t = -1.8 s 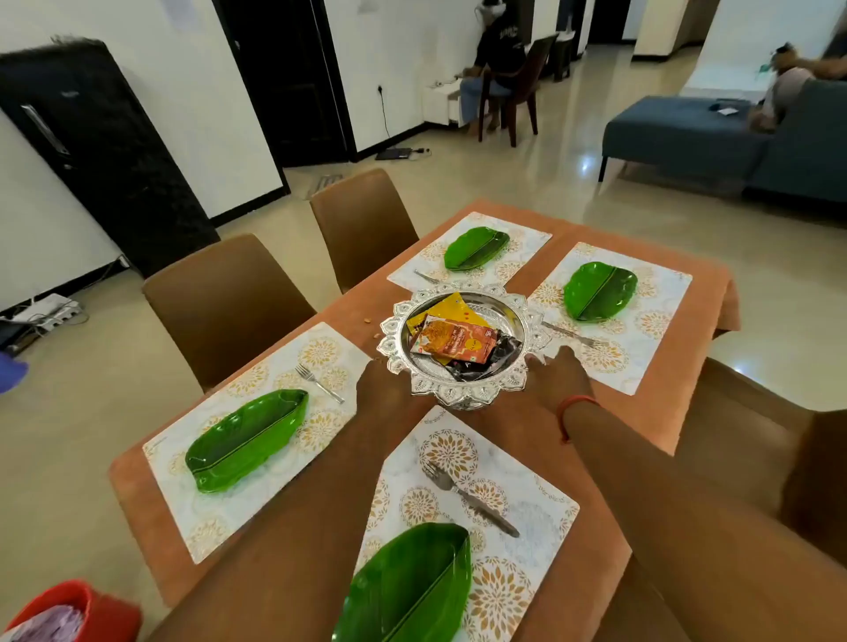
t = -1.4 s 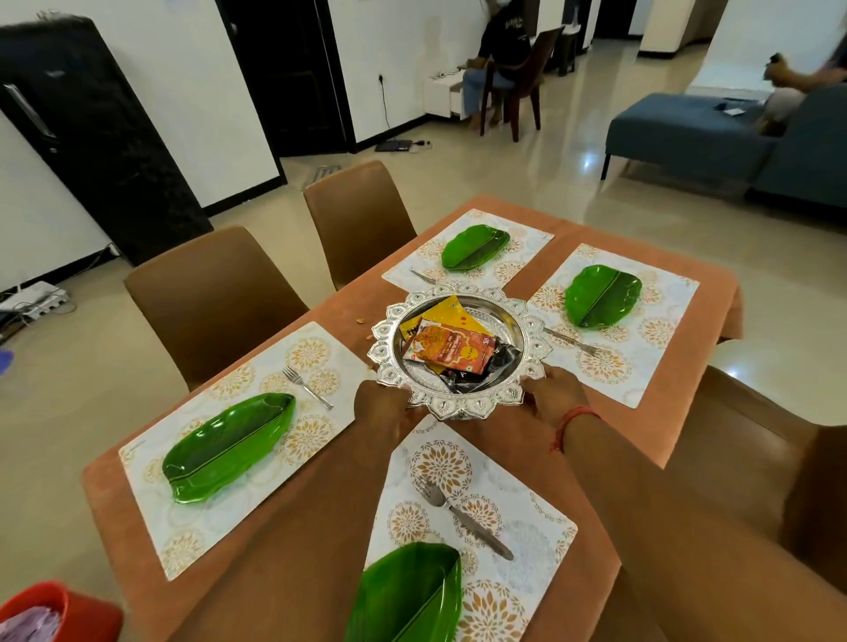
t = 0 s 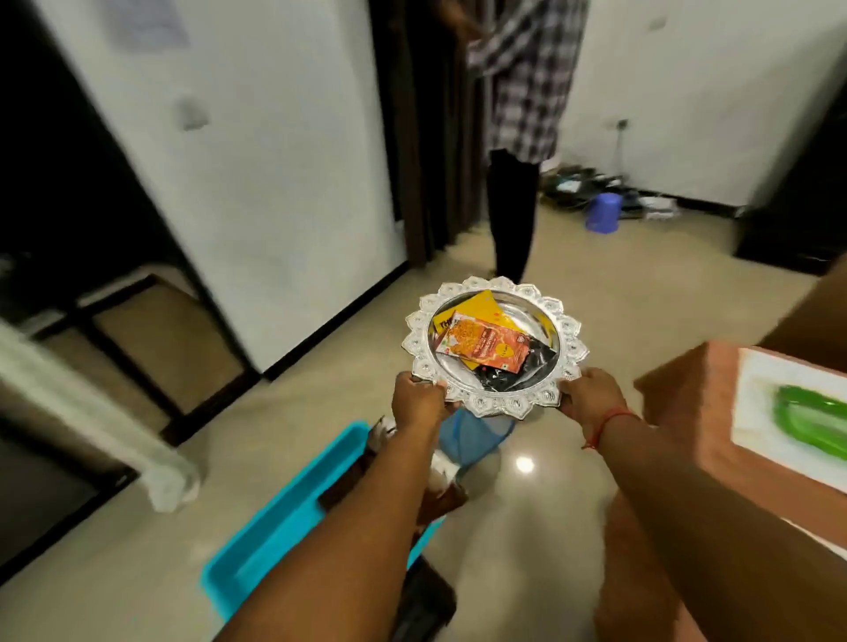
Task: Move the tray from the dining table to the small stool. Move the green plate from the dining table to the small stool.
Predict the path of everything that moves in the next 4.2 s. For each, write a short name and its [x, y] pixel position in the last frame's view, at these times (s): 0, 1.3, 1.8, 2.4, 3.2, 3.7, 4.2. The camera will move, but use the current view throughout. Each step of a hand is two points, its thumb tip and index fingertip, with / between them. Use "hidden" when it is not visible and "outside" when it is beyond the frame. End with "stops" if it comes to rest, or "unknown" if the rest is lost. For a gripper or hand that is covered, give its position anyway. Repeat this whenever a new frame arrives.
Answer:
ornate silver tray with packets: [495, 345] [207, 599] [221, 610] [211, 621] [250, 637] hidden hidden
left hand: [446, 387]/[433, 377] outside outside outside [519, 535]/[494, 471] [828, 641]/[793, 562] [811, 611]/[788, 595]
right hand: [557, 395]/[559, 383] [309, 615]/[310, 600] [322, 623]/[328, 606] [311, 614]/[344, 569] [565, 536]/[602, 489] outside outside

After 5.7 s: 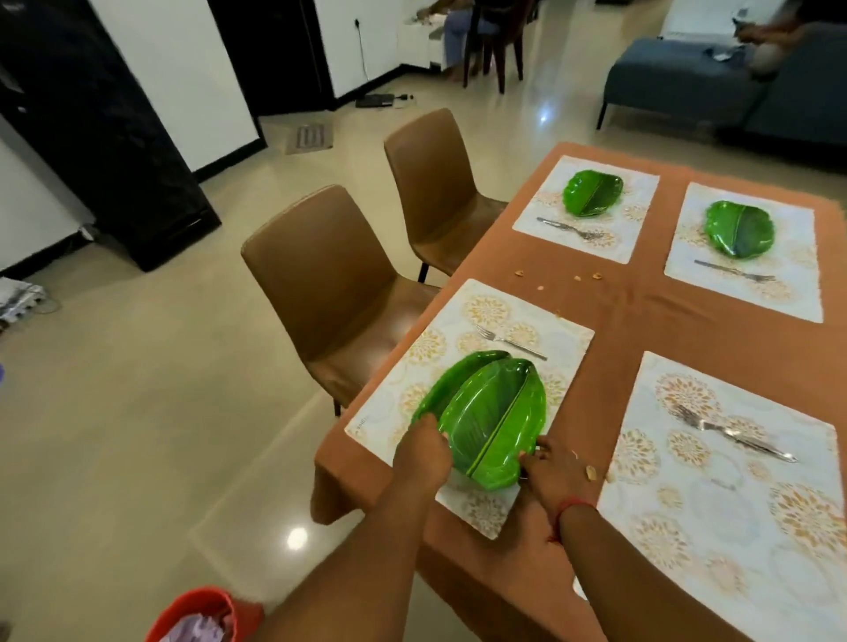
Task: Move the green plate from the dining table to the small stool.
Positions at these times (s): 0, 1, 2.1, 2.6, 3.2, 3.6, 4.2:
green leaf-shaped plate: [492, 422] [466, 407] [157, 297] [110, 245] [181, 150] [262, 123] [361, 88]
left hand: [440, 432]/[434, 430] [418, 422]/[413, 414] [108, 330]/[104, 319] [80, 266]/[75, 268] [155, 152]/[143, 153] [239, 122]/[228, 120] [342, 84]/[342, 82]
right hand: [519, 459]/[523, 451] [482, 448]/[491, 438] [181, 315]/[176, 302] [133, 242]/[131, 239] [198, 159]/[194, 150] [270, 133]/[269, 125] [363, 97]/[365, 91]

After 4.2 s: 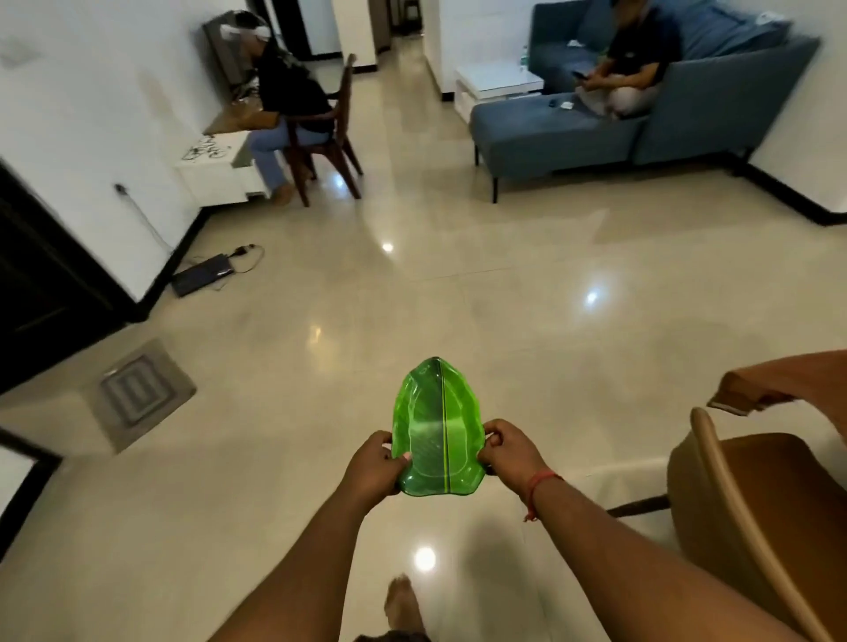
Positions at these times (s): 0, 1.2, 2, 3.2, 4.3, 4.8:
green leaf-shaped plate: [438, 429] [717, 226] outside outside outside outside
left hand: [407, 462]/[401, 452] [681, 223]/[683, 220] outside outside outside outside
right hand: [485, 465]/[476, 447] [722, 252]/[734, 249] outside outside outside outside

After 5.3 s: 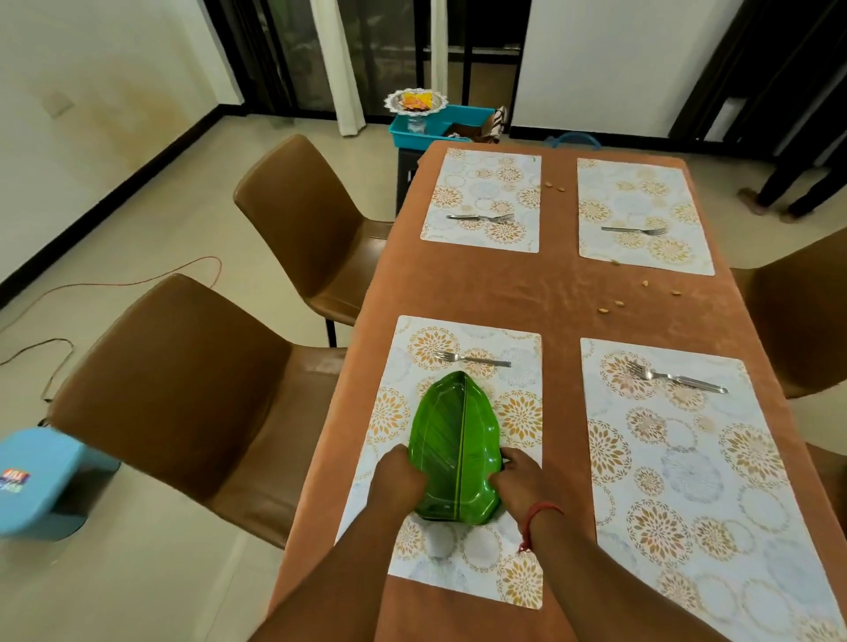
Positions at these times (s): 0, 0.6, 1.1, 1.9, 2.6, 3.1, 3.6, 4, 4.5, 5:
green leaf-shaped plate: [455, 447] [205, 550] outside outside [72, 210] [193, 126] [291, 84] [348, 62] [390, 65] [399, 84]
left hand: [413, 475]/[414, 466] [173, 616]/[168, 602] outside outside [53, 224]/[60, 227] [184, 137]/[181, 144] [280, 92]/[275, 90] [338, 73]/[335, 71] [381, 72]/[377, 73] [387, 86]/[386, 89]
right hand: [493, 483]/[484, 457] [266, 554]/[256, 523] outside outside [100, 224]/[106, 213] [211, 143]/[216, 136] [302, 111]/[309, 106] [362, 83]/[365, 78] [399, 78]/[405, 79] [411, 92]/[412, 93]

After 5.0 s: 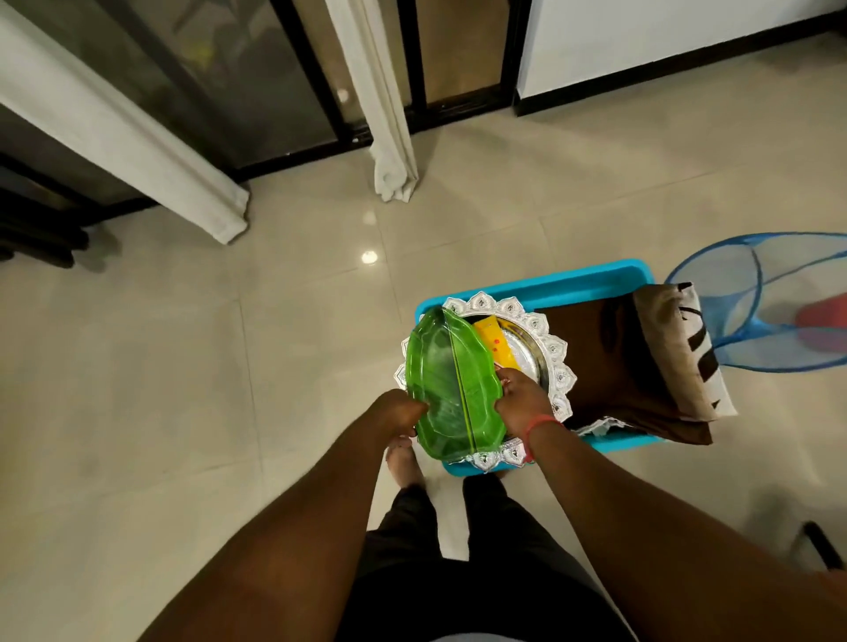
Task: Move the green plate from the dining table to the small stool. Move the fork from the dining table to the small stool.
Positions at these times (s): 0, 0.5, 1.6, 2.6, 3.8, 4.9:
green leaf-shaped plate: [454, 385] [456, 385] [448, 424] hidden hidden hidden
left hand: [424, 408]/[424, 415] [427, 411]/[428, 417] [524, 407]/[534, 364] outside outside outside
right hand: [502, 405]/[488, 376] [500, 408]/[488, 378] [576, 443]/[632, 431] outside outside outside

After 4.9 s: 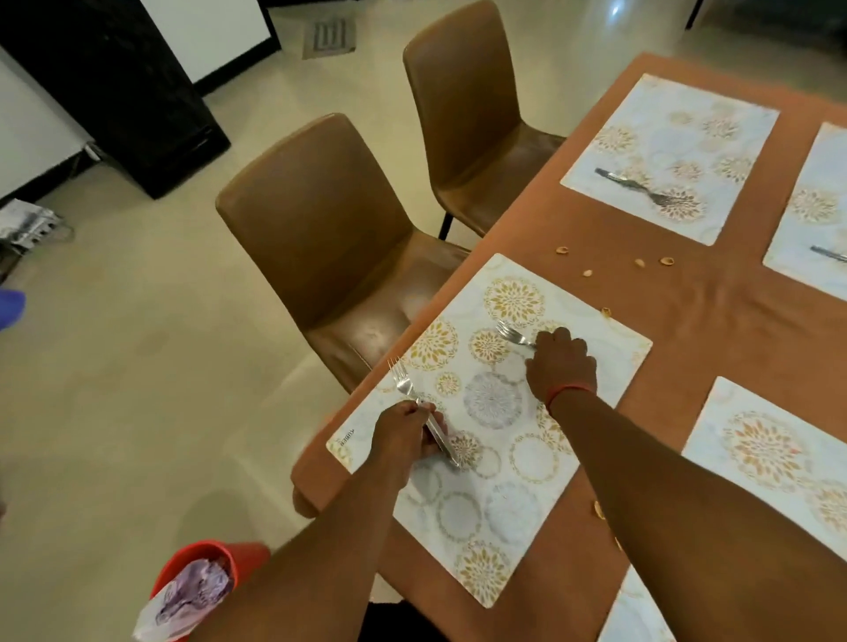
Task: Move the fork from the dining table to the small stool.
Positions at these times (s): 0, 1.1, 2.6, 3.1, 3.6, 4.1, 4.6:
silver fork: [426, 416] [352, 462] [45, 114] [158, 28] outside outside outside
silver fork: [529, 343] [358, 441] [61, 124] [171, 41] outside outside outside
left hand: [429, 415]/[436, 414] [366, 434]/[384, 428] [78, 136]/[88, 132] [187, 60]/[195, 61] [316, 1]/[324, 5] outside outside
right hand: [535, 360]/[543, 343] [367, 435]/[370, 448] [83, 133]/[76, 135] [186, 53]/[178, 52] outside outside outside

